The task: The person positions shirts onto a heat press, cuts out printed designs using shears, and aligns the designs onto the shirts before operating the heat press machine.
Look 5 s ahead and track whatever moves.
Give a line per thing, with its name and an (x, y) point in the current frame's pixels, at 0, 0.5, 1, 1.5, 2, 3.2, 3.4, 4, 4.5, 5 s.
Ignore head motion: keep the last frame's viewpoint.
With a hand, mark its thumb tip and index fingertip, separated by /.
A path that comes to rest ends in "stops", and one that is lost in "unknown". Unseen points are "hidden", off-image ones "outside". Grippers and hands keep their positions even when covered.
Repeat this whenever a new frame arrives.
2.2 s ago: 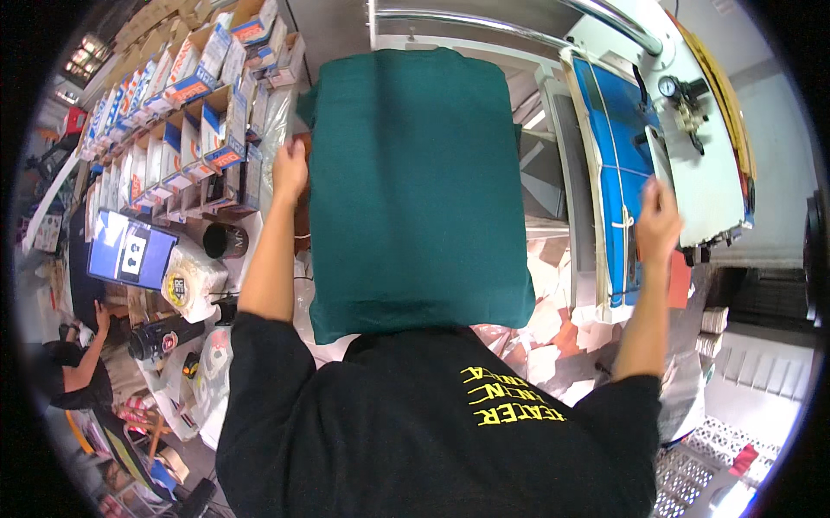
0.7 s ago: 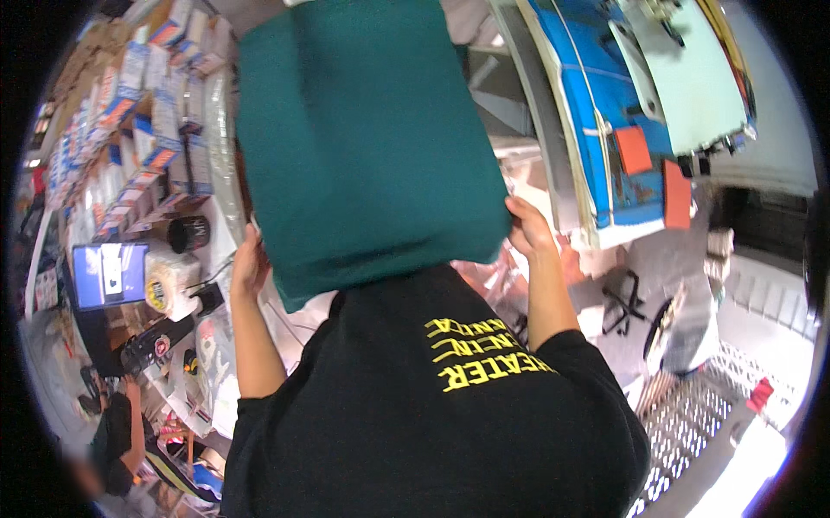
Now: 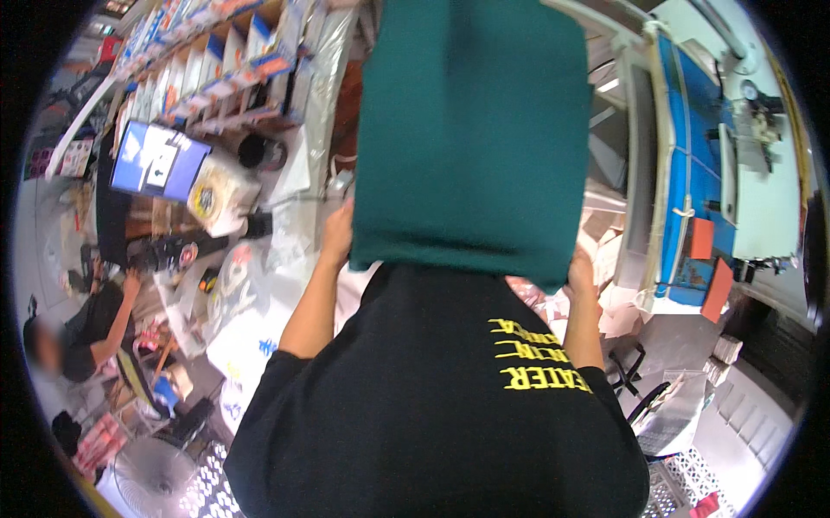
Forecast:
dark green t-shirt: (469, 136) (474, 118) (473, 124) (469, 125) (474, 116) (469, 129) (478, 135) (467, 140) (467, 123) (458, 128)
left hand: (350, 200)/(361, 205) (360, 32)/(369, 43) (370, 2)/(362, 2) outside (462, 15)/(462, 4) (335, 204)/(344, 208) (328, 203)/(337, 202) (325, 203)/(338, 205) (349, 92)/(379, 100) (344, 46)/(355, 48)
right hand: (569, 241)/(556, 236) (598, 81)/(584, 84) (588, 40)/(590, 41) (579, 20)/(590, 30) (511, 26)/(523, 19) (585, 243)/(577, 241) (585, 243)/(578, 240) (582, 244)/(570, 242) (584, 119)/(558, 120) (583, 88)/(587, 95)

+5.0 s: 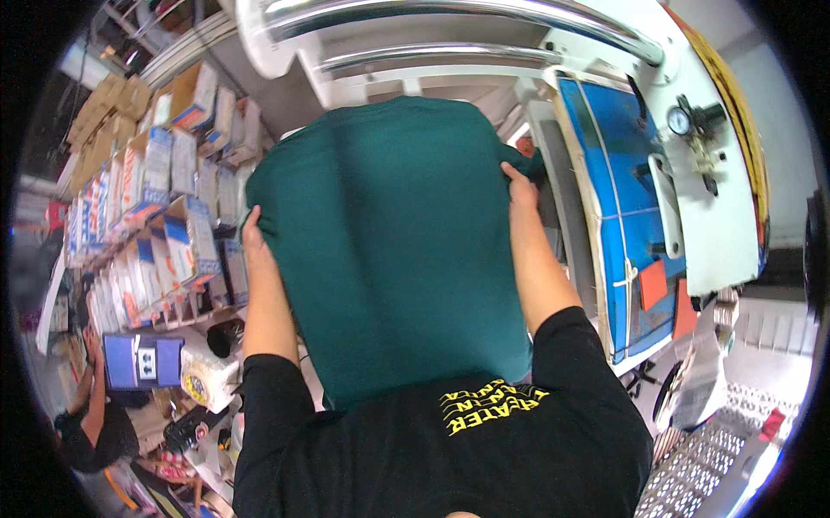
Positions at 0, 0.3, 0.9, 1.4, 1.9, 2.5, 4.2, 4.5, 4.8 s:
dark green t-shirt: (396, 243) (400, 239) (398, 242) (402, 246) (406, 260) (406, 284) (419, 288) stops
"gym girl" printed transfer film: hidden hidden hidden hidden hidden hidden (250, 498) (273, 426) (355, 317)
black-handled shears: hidden hidden hidden hidden hidden hidden hidden (794, 235) (592, 348)
left hand: (264, 204)/(276, 200) (267, 198)/(278, 192) (318, 171)/(314, 154) (358, 145)/(356, 135) (358, 324)/(338, 293) (300, 371)/(310, 368) (230, 517)/(228, 509) (236, 378)/(236, 364) (412, 308)/(387, 277)
right hand: (502, 165)/(509, 166) (524, 157)/(516, 156) (442, 157)/(449, 134) (412, 137)/(417, 126) (511, 277)/(519, 267) (542, 328)/(535, 329) unknown

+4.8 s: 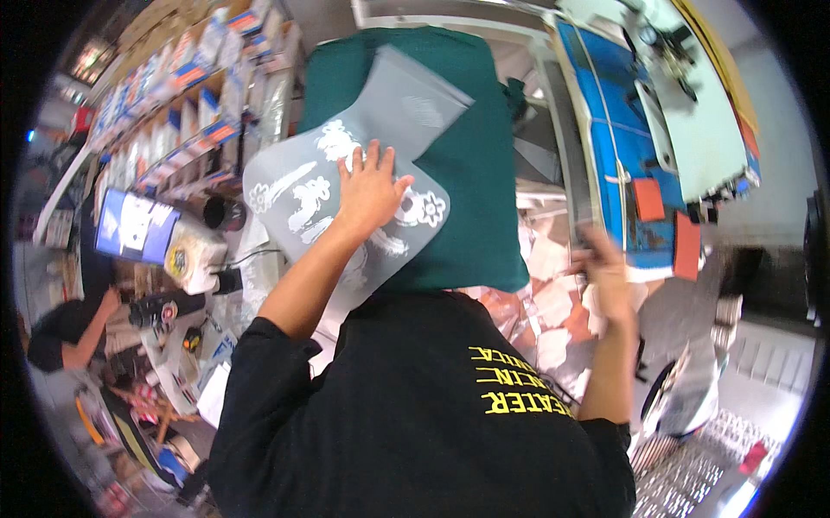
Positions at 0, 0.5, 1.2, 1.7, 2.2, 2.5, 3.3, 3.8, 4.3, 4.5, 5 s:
"gym girl" printed transfer film: (350, 181) (374, 174) (383, 181) (383, 183) (376, 188) (380, 143) (395, 159) (393, 161) (391, 162) (384, 155) (392, 120)
black-handled shears: (584, 243) (476, 263) (483, 243) (484, 233) (501, 212) (498, 258) (468, 244) (471, 218) (488, 131) (514, 159) (496, 254)
left hand: (405, 179)/(387, 149) (441, 215)/(453, 183) (466, 201)/(475, 181) (472, 199)/(480, 191) (448, 199)/(427, 169) (407, 187)/(403, 165) (445, 223)/(449, 184) (446, 237)/(449, 190) (434, 238)/(436, 211) (393, 185)/(380, 171) (383, 138)/(380, 115)
right hand: (584, 257)/(583, 230) (473, 278)/(469, 266) (477, 249)/(474, 246) (478, 237)/(476, 237) (493, 211)/(491, 208) (497, 275)/(492, 263) (460, 249)/(459, 244) (462, 220)/(464, 219) (481, 132)/(483, 135) (504, 172)/(510, 165) (496, 279)/(493, 262)

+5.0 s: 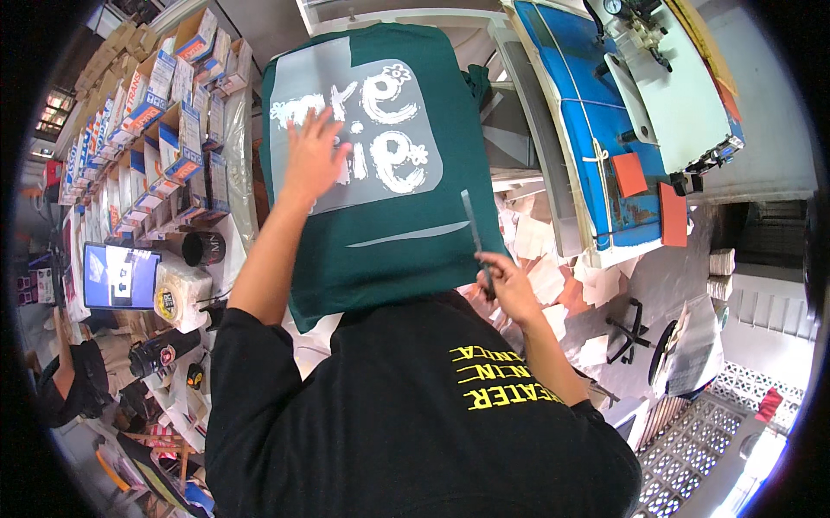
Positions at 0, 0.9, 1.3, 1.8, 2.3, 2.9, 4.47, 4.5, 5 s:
"gym girl" printed transfer film: (353, 127) (364, 147) (367, 149) (366, 161) (363, 172) (365, 182) hidden hidden (364, 157)
black-handled shears: (479, 249) (452, 252) (450, 251) (453, 222) (455, 213) (454, 179) hidden hidden hidden
left hand: (347, 147)/(340, 124) (429, 220)/(435, 191) (435, 217)/(440, 208) (436, 226)/(441, 220) (442, 230)/(447, 222) (428, 252)/(435, 249) unknown
right hand: (483, 274)/(477, 257) (446, 263)/(445, 257) (442, 262)/(444, 255) (448, 225)/(444, 224) (455, 219)/(446, 223) (449, 187)/(445, 188) (589, 95)/(599, 76) (536, 117)/(547, 95) (438, 204)/(444, 171)

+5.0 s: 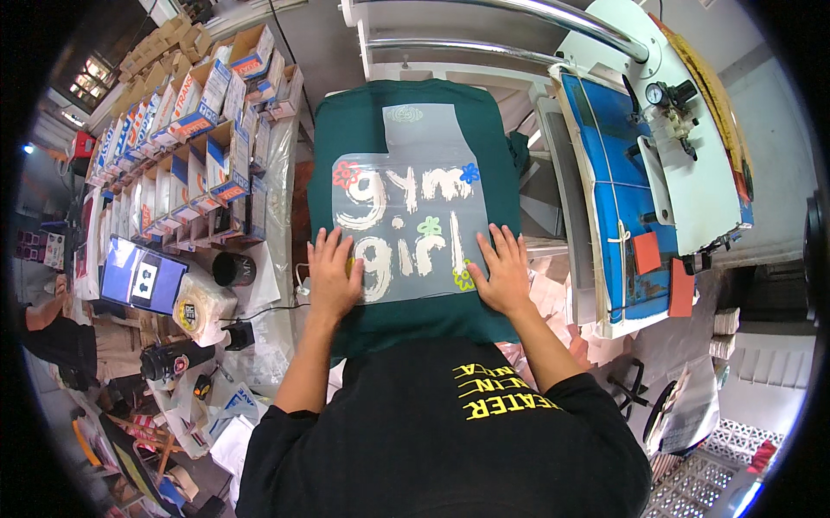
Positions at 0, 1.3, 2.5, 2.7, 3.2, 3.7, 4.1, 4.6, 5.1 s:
left hand: (361, 263)/(351, 236) (369, 140)/(370, 126) (351, 271)/(347, 255) (339, 240)/(335, 235) (304, 180)/(309, 179) (301, 199)/(299, 174) (294, 201)/(297, 174) (325, 243)/(324, 224) (358, 279)/(356, 254)
right hand: (472, 266)/(482, 236) (472, 269)/(482, 241) (473, 265)/(484, 238) (478, 256)/(484, 238) (523, 172)/(512, 173) (523, 183)/(540, 156) (521, 164)/(529, 158) (497, 234)/(501, 212) (479, 264)/(484, 236)

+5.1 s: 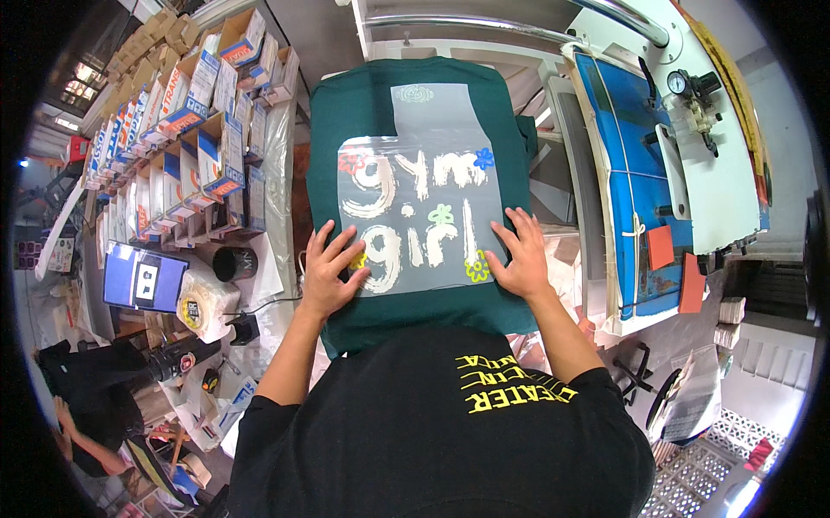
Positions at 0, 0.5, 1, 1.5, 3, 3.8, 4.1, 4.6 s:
dark green t-shirt: (420, 197) (420, 197) (417, 201) (421, 197) (412, 225) stops
left hand: (365, 272)/(362, 246) (336, 216)/(328, 209) (279, 164)/(291, 159) (276, 158)/(289, 154) (310, 243)/(317, 242) (310, 248)/(310, 240) (307, 252)/(307, 248) (307, 252)/(307, 248)
right hand: (490, 254)/(496, 225) (519, 185)/(527, 180) (538, 136)/(527, 134) (546, 136)/(535, 135) (550, 243)/(540, 236) (554, 250)/(546, 247) (553, 244)/(547, 242) (555, 244)/(547, 240)

